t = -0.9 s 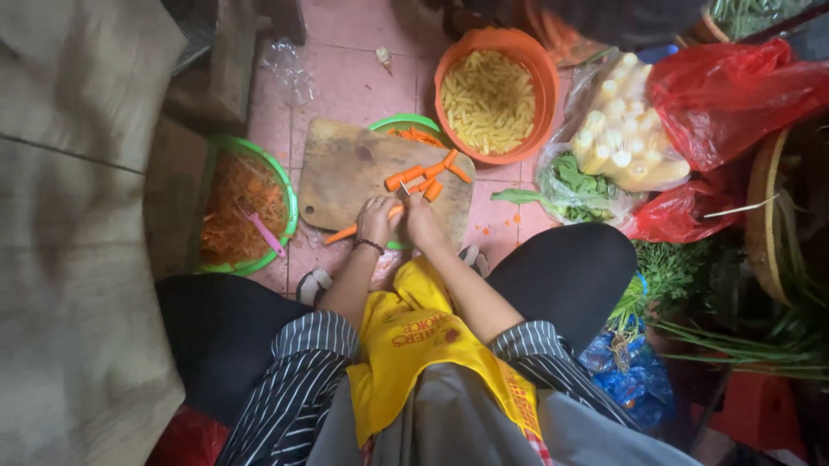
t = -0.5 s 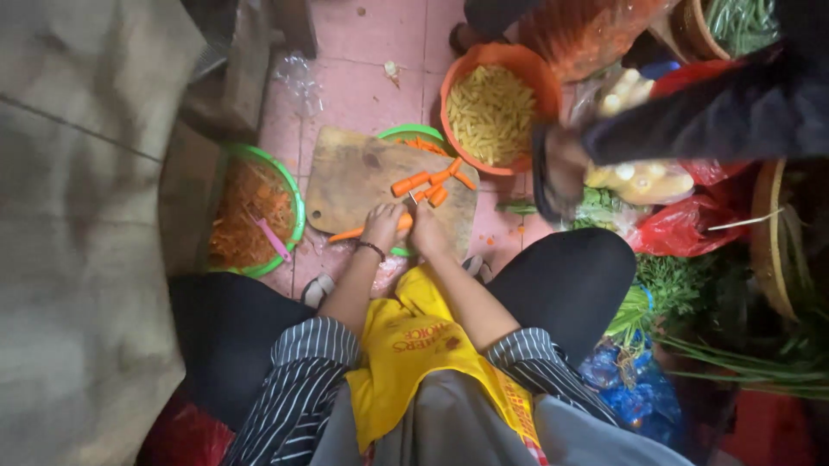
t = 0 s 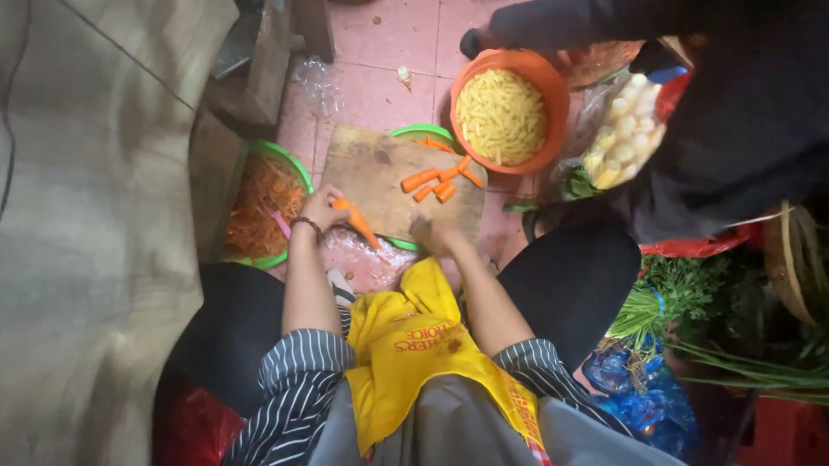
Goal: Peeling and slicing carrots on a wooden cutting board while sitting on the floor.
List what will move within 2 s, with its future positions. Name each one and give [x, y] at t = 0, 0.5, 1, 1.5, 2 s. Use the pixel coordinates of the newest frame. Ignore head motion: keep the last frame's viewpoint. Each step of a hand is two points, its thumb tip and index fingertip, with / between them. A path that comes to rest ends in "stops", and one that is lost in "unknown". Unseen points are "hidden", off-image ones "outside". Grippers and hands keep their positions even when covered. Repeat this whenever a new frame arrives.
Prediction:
long peeled carrot: [356, 220] [368, 229] [370, 227] [385, 208] [392, 197]
left hand: [349, 213]/[343, 196] [344, 244]/[338, 225] [349, 245]/[343, 228] [363, 222]/[362, 206] [387, 200]/[386, 192]
right hand: [420, 237]/[431, 237] [422, 209]/[423, 205] [416, 211]/[416, 206] [437, 214]/[441, 215] [430, 209]/[436, 206]

